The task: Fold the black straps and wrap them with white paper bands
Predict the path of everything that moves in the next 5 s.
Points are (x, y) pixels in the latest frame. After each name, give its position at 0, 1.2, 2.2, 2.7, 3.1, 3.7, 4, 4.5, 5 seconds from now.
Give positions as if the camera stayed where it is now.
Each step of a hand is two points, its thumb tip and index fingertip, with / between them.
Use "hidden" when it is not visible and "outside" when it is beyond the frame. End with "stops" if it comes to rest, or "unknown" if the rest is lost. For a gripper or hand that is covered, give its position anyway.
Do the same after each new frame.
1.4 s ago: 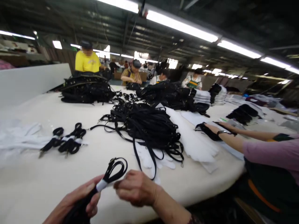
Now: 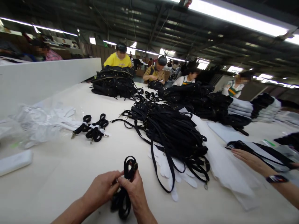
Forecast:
folded black strap with white band: (125, 185) (96, 119) stops
black strap with metal clasps: hidden hidden hidden hidden (171, 139) (117, 177) (113, 178) (112, 166) (112, 174)

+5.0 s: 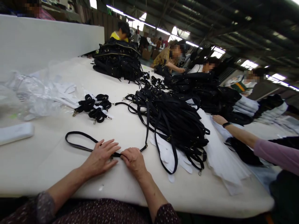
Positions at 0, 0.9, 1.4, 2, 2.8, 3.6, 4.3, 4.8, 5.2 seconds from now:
black strap with metal clasps: (117, 155) (118, 160) (114, 162) (126, 166) (128, 165) (118, 159) (114, 159) (113, 155) (113, 156)
left hand: (116, 159)/(121, 148) (71, 155)/(79, 138) unknown
right hand: (123, 156)/(121, 154) (131, 159)/(128, 159) (136, 163)/(129, 163) (133, 168)/(132, 165) (151, 131)/(152, 128) (130, 162)/(126, 156) (118, 166)/(119, 156) (127, 157)/(126, 160) (127, 158)/(124, 159)

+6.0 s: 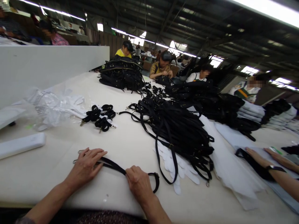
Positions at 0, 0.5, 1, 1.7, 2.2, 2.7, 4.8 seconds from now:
black strap with metal clasps: (118, 168) (124, 171) (120, 166) (106, 161) (109, 164) (104, 166) hidden
left hand: (102, 162)/(108, 154) (112, 166)/(116, 165) (108, 162)/(113, 160) (101, 165)/(105, 158) (101, 166)/(107, 162) (85, 158)/(89, 145) unknown
right hand: (129, 174)/(128, 176) (138, 164)/(129, 163) (127, 174)/(126, 176) (116, 163)/(119, 162) (117, 165)/(116, 154) (112, 164)/(109, 162) (172, 167)/(172, 160)

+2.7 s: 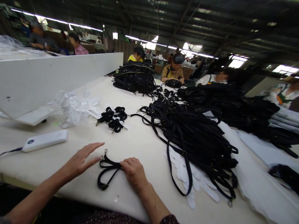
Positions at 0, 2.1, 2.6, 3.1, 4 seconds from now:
black strap with metal clasps: (115, 167) hidden hidden hidden (127, 165)
white paper band: hidden (192, 177) (192, 155) (150, 154) (127, 159)
right hand: (122, 166)/(120, 164) (185, 177)/(186, 170) (192, 157)/(190, 156) (149, 155)/(148, 151) (137, 168)/(135, 162)

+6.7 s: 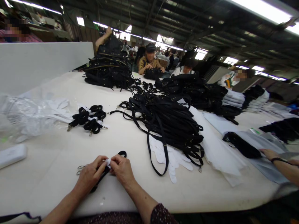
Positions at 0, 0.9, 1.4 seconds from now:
white paper band: (108, 162) (110, 169) (111, 168)
left hand: (106, 162)/(107, 160) (111, 171)/(114, 167) (108, 168)/(114, 165)
right hand: (110, 162)/(109, 163) (114, 166)/(111, 164) (116, 166)/(115, 164)

